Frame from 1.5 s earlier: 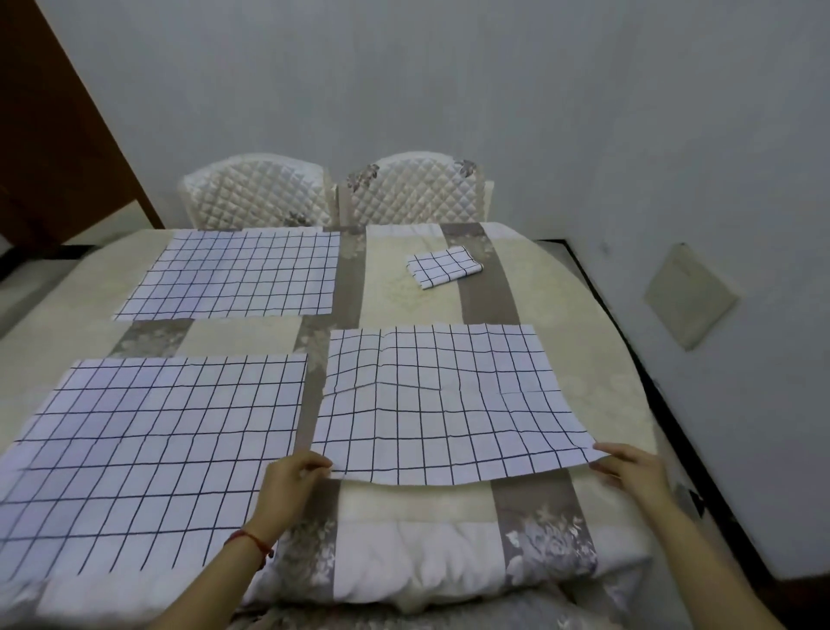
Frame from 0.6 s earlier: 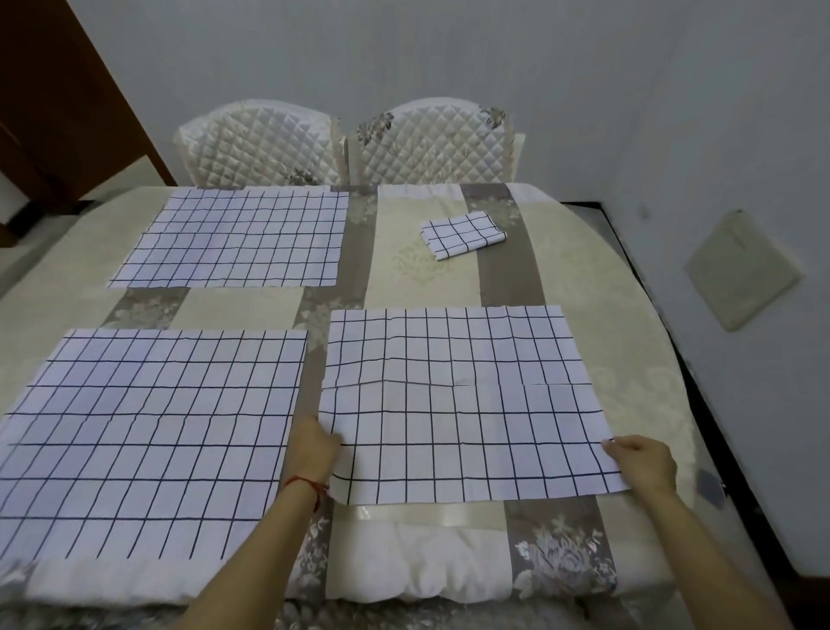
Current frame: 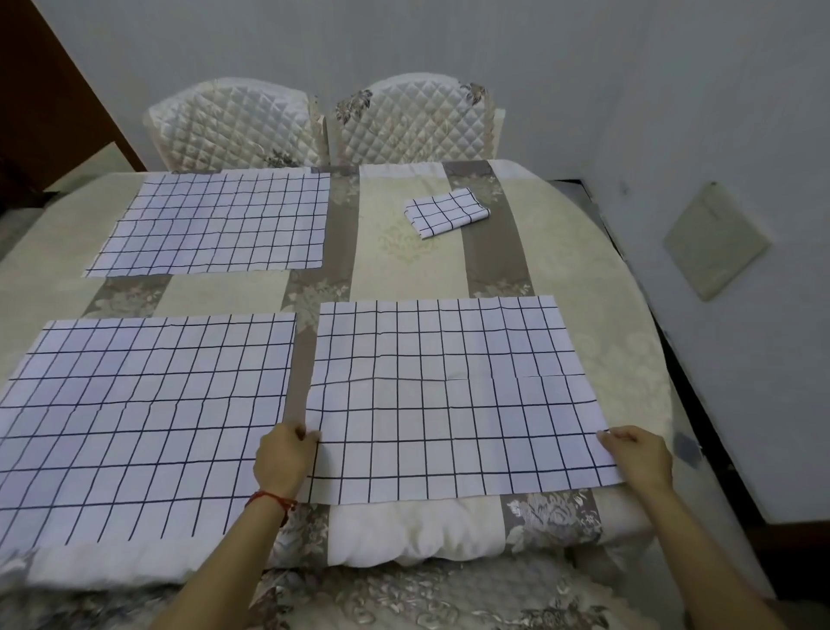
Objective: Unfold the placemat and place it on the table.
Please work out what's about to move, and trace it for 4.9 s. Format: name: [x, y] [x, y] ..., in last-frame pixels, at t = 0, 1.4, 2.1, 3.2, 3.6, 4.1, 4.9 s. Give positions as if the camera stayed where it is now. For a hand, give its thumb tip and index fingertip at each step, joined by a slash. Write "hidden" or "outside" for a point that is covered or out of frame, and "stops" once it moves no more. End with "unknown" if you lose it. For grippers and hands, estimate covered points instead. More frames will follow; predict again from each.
left hand: [317, 430]/[306, 449] [405, 396]/[403, 374] [453, 419]/[437, 389] [453, 418]/[435, 381] [453, 419]/[436, 380] [467, 416]/[454, 382] outside
right hand: [598, 432]/[602, 435] [498, 393]/[503, 372] [462, 403]/[467, 369] [487, 350]/[496, 324] [526, 389]/[534, 359] [616, 441]/[628, 413] outside

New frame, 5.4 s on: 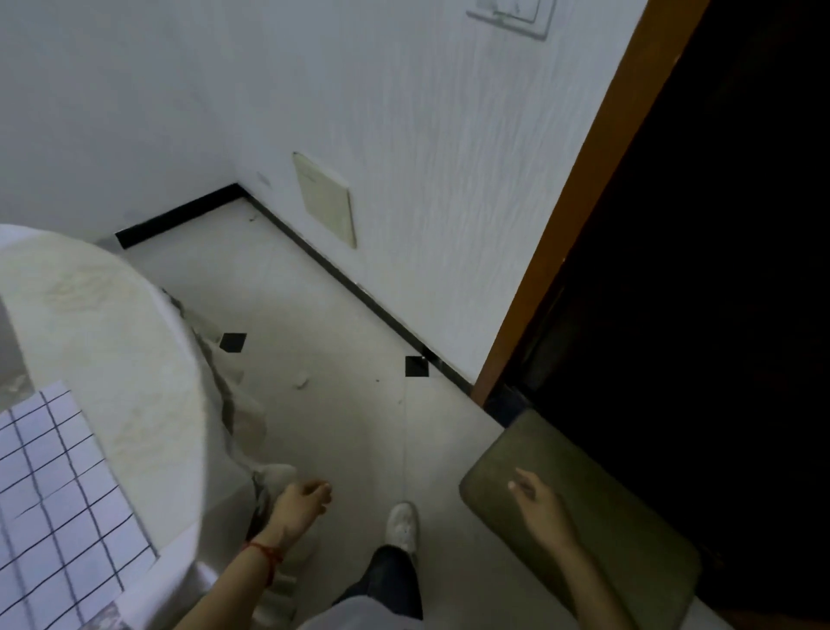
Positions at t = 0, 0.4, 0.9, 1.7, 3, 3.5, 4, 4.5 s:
left hand: [327, 490]/[329, 496] [333, 351]/[338, 360] [286, 300]/[295, 303] [177, 200]/[186, 201] outside outside outside outside
right hand: [508, 484]/[514, 472] [481, 365]/[485, 364] [398, 244]/[398, 248] [276, 173]/[277, 179] outside outside outside outside

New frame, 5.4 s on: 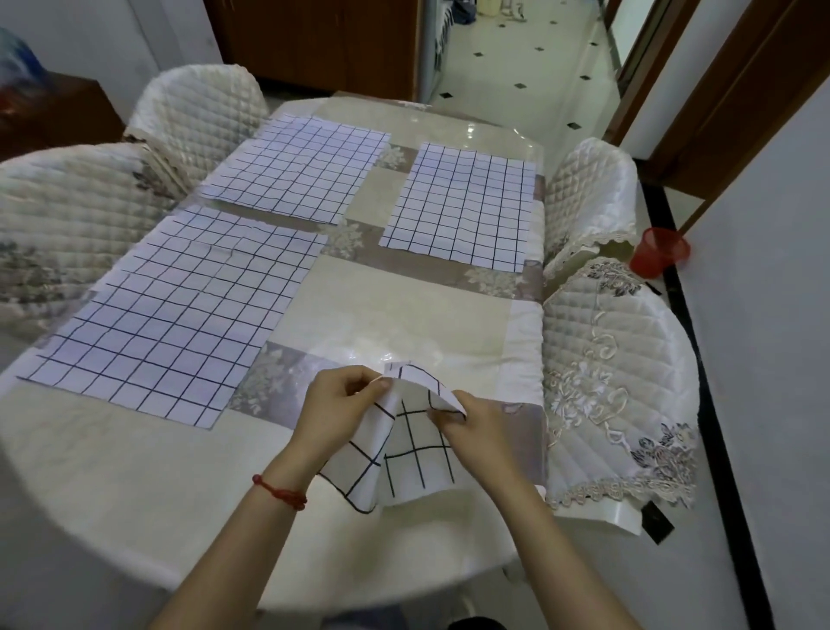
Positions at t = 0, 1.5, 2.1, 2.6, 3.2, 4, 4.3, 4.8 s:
white grid-pattern placemat: [399, 439] [390, 417] [391, 416] [390, 415] [393, 417] [401, 404] [386, 371] [404, 365]
left hand: [385, 377]/[390, 394] [330, 445]/[339, 433] [366, 443]/[369, 422] [468, 383]/[469, 376] [467, 373]/[464, 373] [419, 305]/[416, 310] [364, 267]/[362, 274] [275, 322]/[273, 328]
right hand: [432, 411]/[435, 420] [477, 386]/[477, 379] [487, 383]/[487, 390] [475, 384]/[471, 384] [481, 390]/[482, 395] [457, 390]/[461, 397] [461, 430]/[460, 423] [505, 329]/[543, 325]

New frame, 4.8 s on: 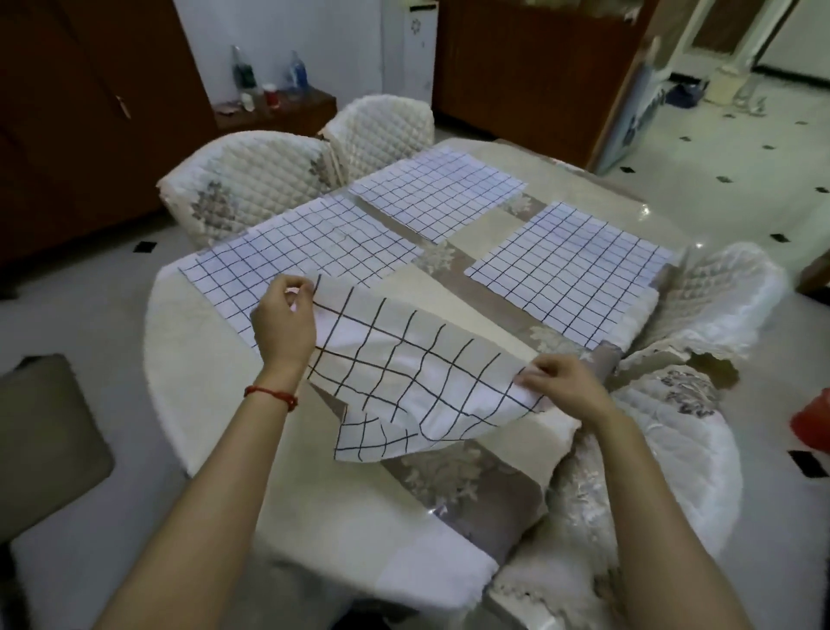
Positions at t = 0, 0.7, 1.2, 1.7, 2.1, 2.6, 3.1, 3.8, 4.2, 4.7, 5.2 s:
white grid-pattern placemat: [409, 370] [411, 385] [381, 428] [395, 423] [427, 408] [431, 406] [436, 401] [436, 400] [438, 401] [430, 394] [430, 394]
left hand: [307, 279]/[307, 285] [237, 347]/[245, 346] [209, 411]/[213, 412] [249, 416]/[232, 433] [327, 449]/[300, 457] [337, 451]/[316, 453] [356, 438]/[338, 445] [352, 446]/[346, 460] [350, 450]/[347, 467] [389, 414]/[371, 410] [383, 404]/[350, 401]
right hand: [513, 378]/[548, 388] [457, 246]/[468, 241] [468, 318]/[485, 321] [487, 340]/[500, 344] [522, 335]/[524, 338] [538, 337]/[536, 339] [543, 328]/[541, 332] [542, 327]/[540, 331] [542, 328]/[541, 331] [509, 326]/[510, 315] [469, 374]/[456, 349]

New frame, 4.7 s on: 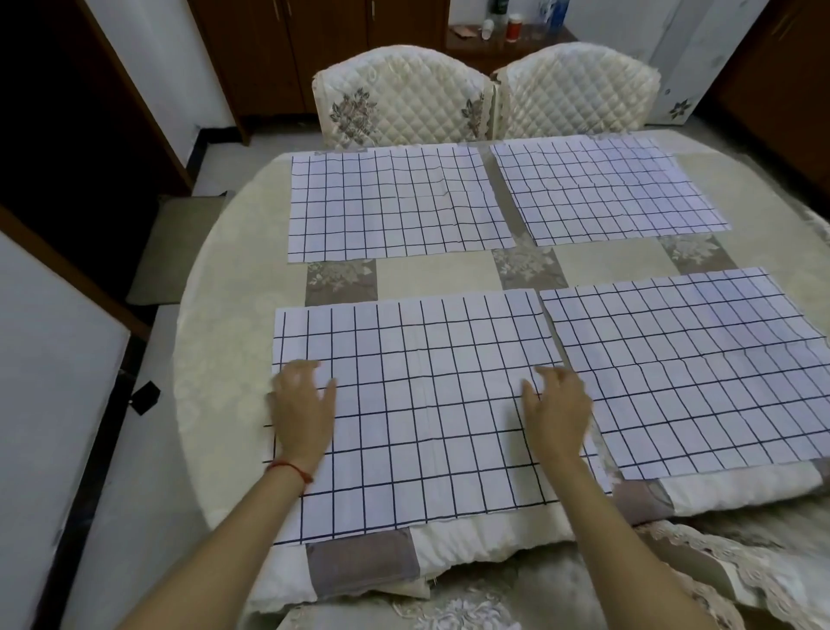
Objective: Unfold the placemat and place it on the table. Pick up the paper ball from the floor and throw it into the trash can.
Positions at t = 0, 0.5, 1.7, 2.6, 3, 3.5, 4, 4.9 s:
left hand: [331, 384]/[317, 369] [344, 372]/[321, 349] [430, 372]/[422, 341] [193, 556]/[190, 517] outside outside outside [81, 434]/[87, 444]
right hand: [527, 383]/[540, 372] [443, 403]/[448, 368] [470, 425]/[477, 387] [351, 478]/[353, 445] outside/[134, 605] outside [115, 520]/[124, 523] [178, 442]/[188, 445]

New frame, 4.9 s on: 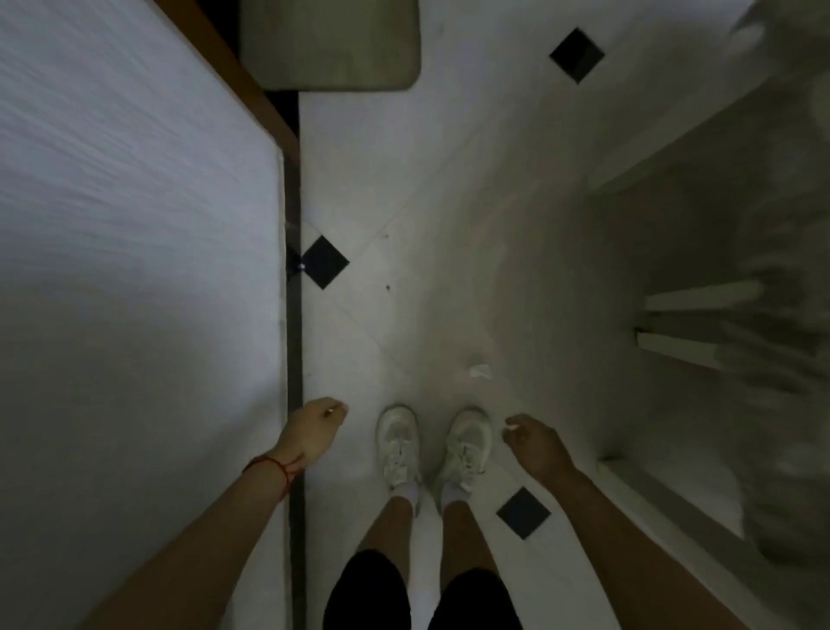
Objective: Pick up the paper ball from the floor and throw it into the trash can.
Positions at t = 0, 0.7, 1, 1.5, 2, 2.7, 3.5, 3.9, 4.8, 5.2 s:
crumpled white paper ball: [480, 372] [474, 371] [481, 381] [506, 345] [604, 251] outside outside outside outside outside
left hand: [345, 404]/[349, 412] [382, 389]/[382, 395] [381, 384]/[380, 390] [376, 334]/[381, 347] [267, 259]/[290, 273] outside outside outside outside outside
right hand: [502, 430]/[503, 423] [475, 378]/[484, 370] [485, 381]/[489, 381] [501, 341]/[515, 360] [603, 231]/[592, 301] outside outside outside outside outside

